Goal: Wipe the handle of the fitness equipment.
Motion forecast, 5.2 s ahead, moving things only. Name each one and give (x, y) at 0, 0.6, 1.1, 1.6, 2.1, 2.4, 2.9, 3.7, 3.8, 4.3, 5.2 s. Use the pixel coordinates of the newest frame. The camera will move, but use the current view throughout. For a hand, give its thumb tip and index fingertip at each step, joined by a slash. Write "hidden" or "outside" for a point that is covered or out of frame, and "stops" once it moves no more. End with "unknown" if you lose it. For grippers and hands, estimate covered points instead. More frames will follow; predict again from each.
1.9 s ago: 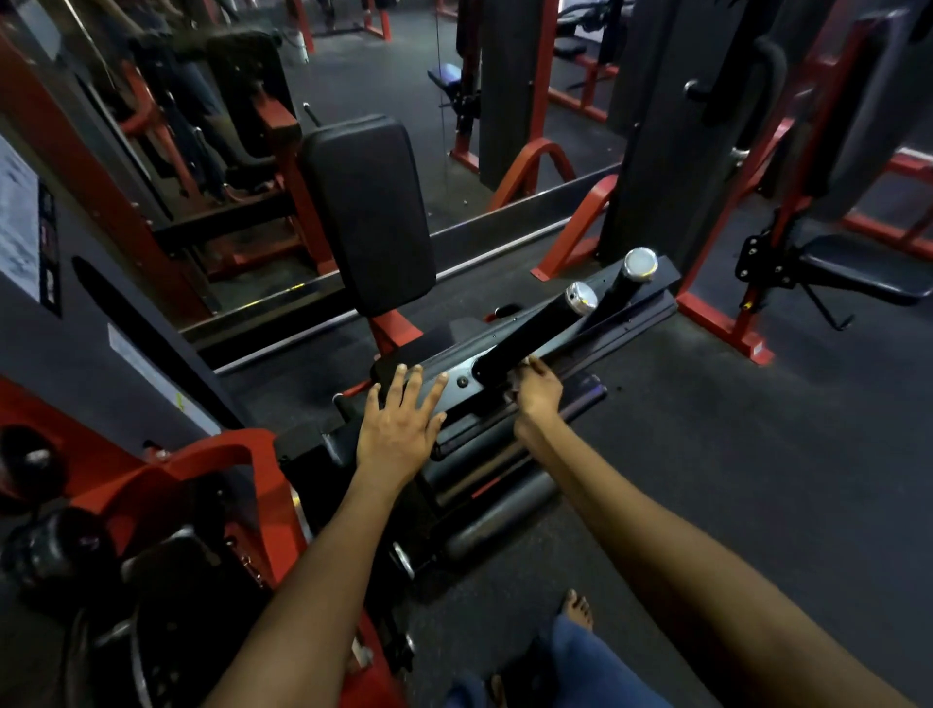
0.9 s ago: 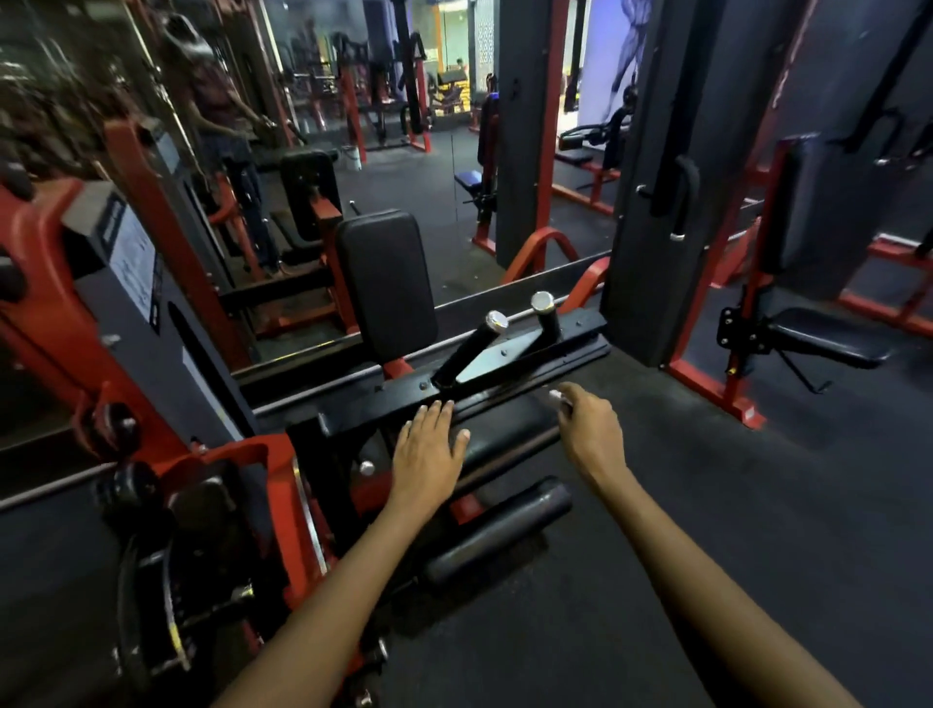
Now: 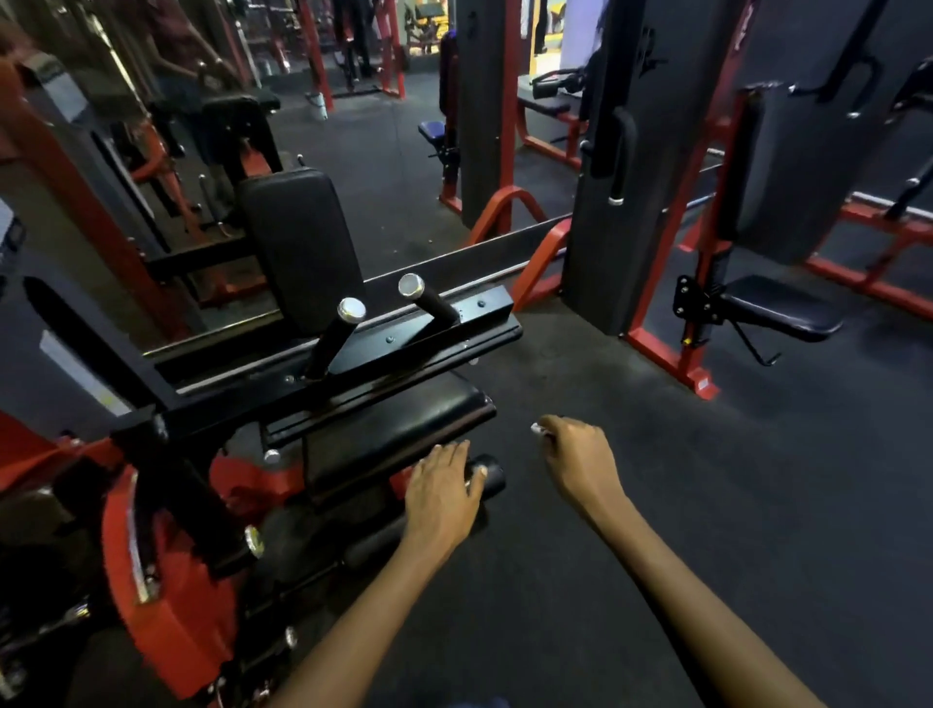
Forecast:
small white wipe: (539, 428) (514, 314) (483, 292) (449, 297) (451, 302) (446, 301) (428, 285) (422, 287) (445, 297) (443, 290) (446, 313)
left hand: (480, 460)/(462, 429) (418, 356)/(392, 339) (388, 336)/(367, 339) (388, 332)/(372, 326) (387, 333)/(369, 335) stops
right hand: (548, 434)/(542, 433) (522, 318)/(509, 313) (483, 291)/(475, 289) (462, 312)/(446, 290) (486, 326)/(457, 313) (476, 320)/(449, 300) (443, 315)/(433, 287) (444, 320)/(436, 287) (459, 323)/(448, 293) (457, 307)/(437, 285) (448, 315)/(441, 310)

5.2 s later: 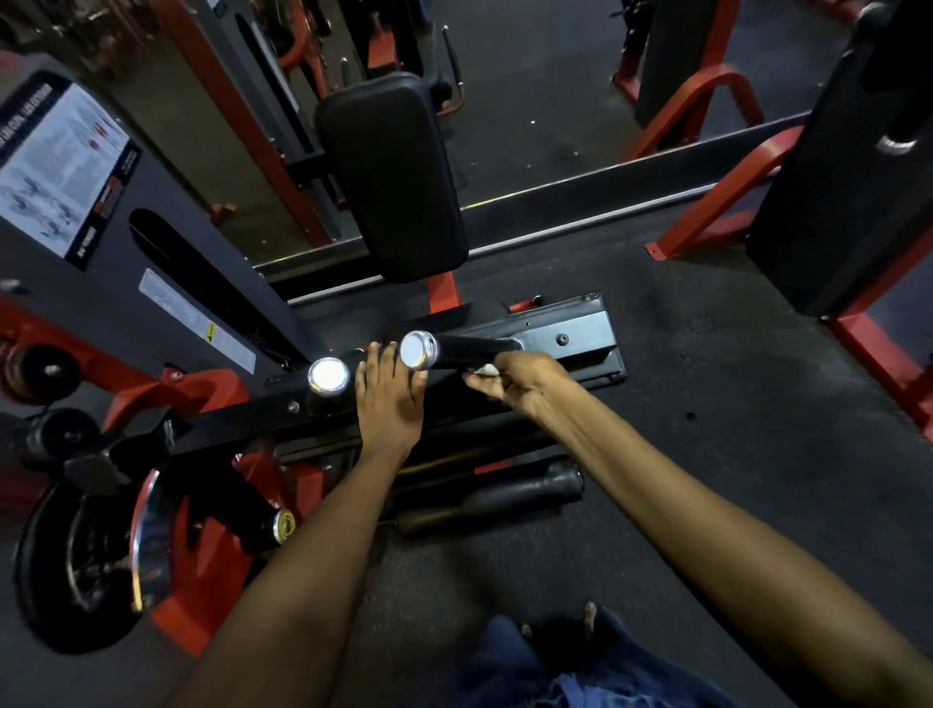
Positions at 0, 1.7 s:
small white wipe: (487, 371) (447, 378)
left hand: (415, 369)/(396, 355) (433, 373)/(440, 337)
right hand: (488, 375)/(479, 365) (445, 385)/(432, 370)

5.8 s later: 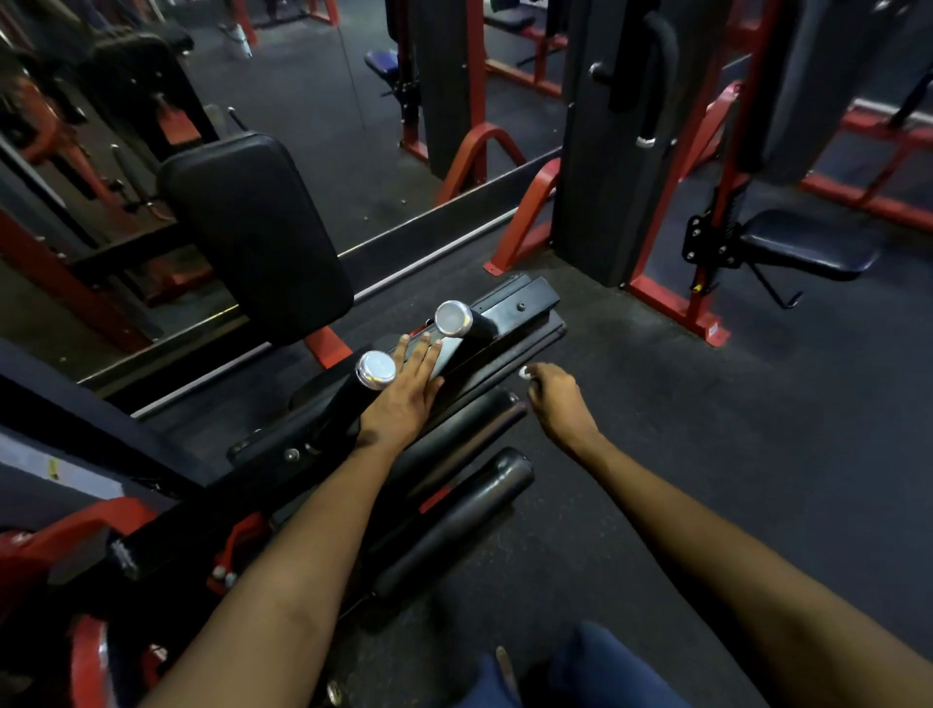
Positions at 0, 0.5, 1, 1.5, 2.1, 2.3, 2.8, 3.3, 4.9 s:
small white wipe: (525, 372) (644, 360) outside (883, 446) (727, 241) (666, 209) (513, 195) (383, 210) (259, 461)
left hand: (433, 372)/(429, 346) (535, 418)/(507, 391) (806, 554)/(748, 496) (813, 455)/(763, 421) (692, 271)/(657, 264) (644, 234)/(612, 233) (526, 208)/(507, 231) (398, 231)/(376, 246) (329, 447)/(321, 473)
right hand: (536, 384)/(528, 376) (648, 375)/(642, 374) outside (908, 453)/(885, 443) (742, 240)/(723, 238) (676, 204)/(660, 204) (520, 189)/(515, 197) (386, 206)/(387, 215) (257, 441)/(254, 457)

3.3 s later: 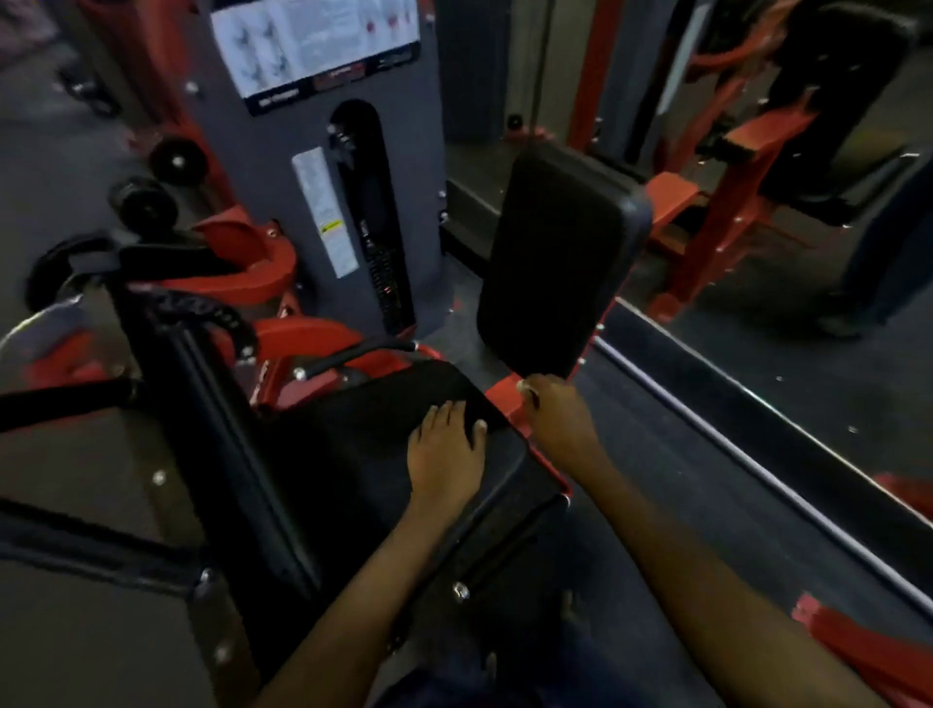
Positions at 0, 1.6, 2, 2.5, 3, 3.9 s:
small white wipe: (522, 387) (331, 360) (293, 379) (311, 370) (327, 362) hidden
left hand: (472, 418)/(453, 395) (349, 414)/(320, 414) stops
right hand: (525, 390)/(522, 395) (349, 352)/(340, 355) (323, 371)/(302, 377) unknown

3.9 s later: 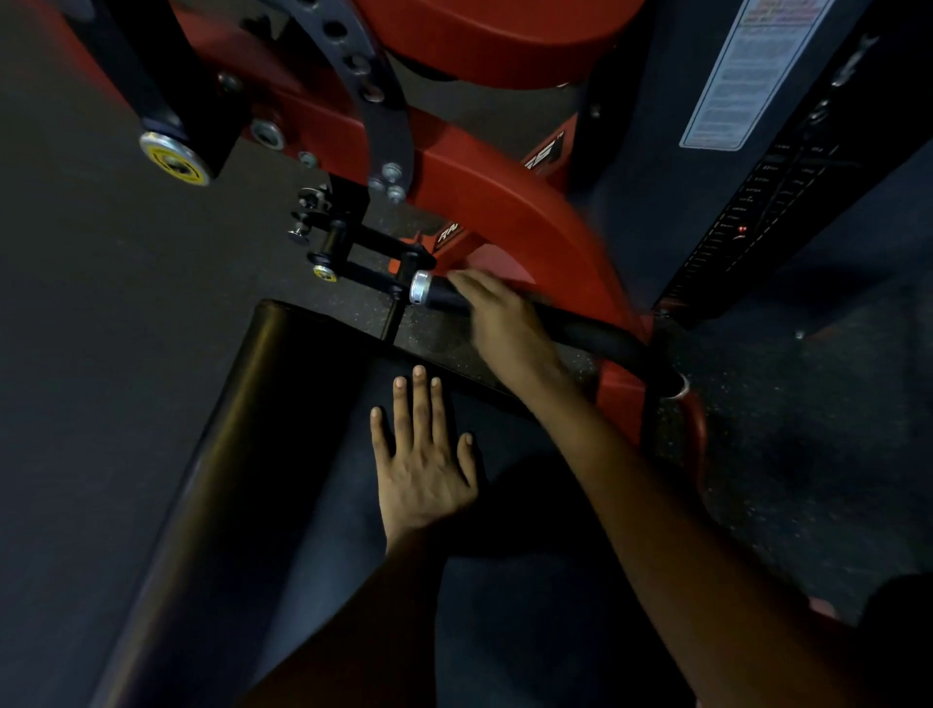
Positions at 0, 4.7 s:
right hand: (492, 313)/(464, 281) (624, 366)/(640, 340)

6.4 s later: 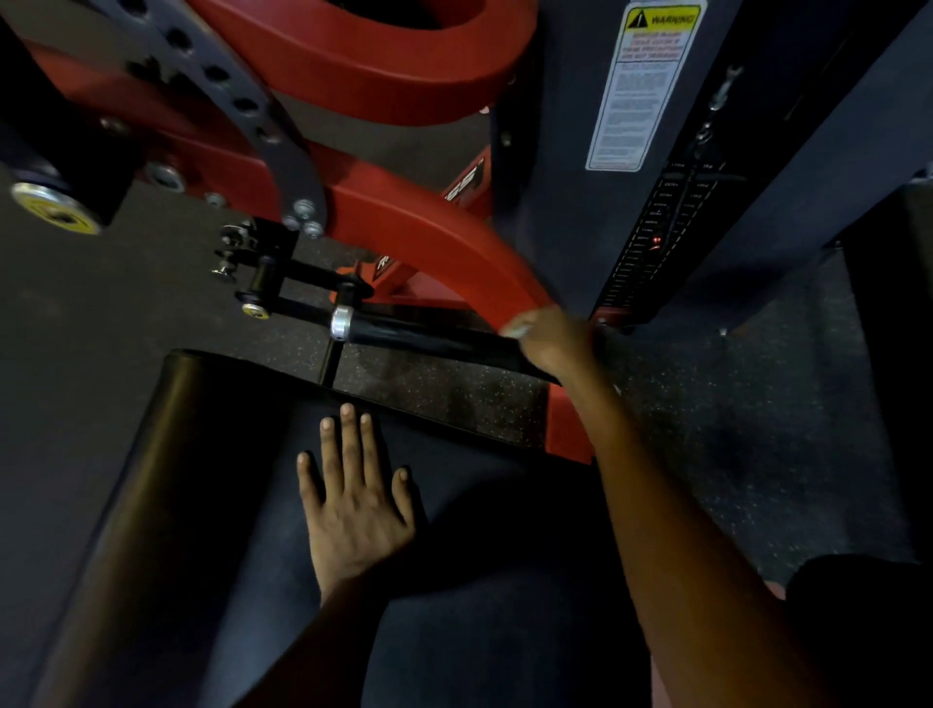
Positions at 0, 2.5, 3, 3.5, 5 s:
small white wipe: (516, 328) hidden hidden (529, 327) (447, 348)

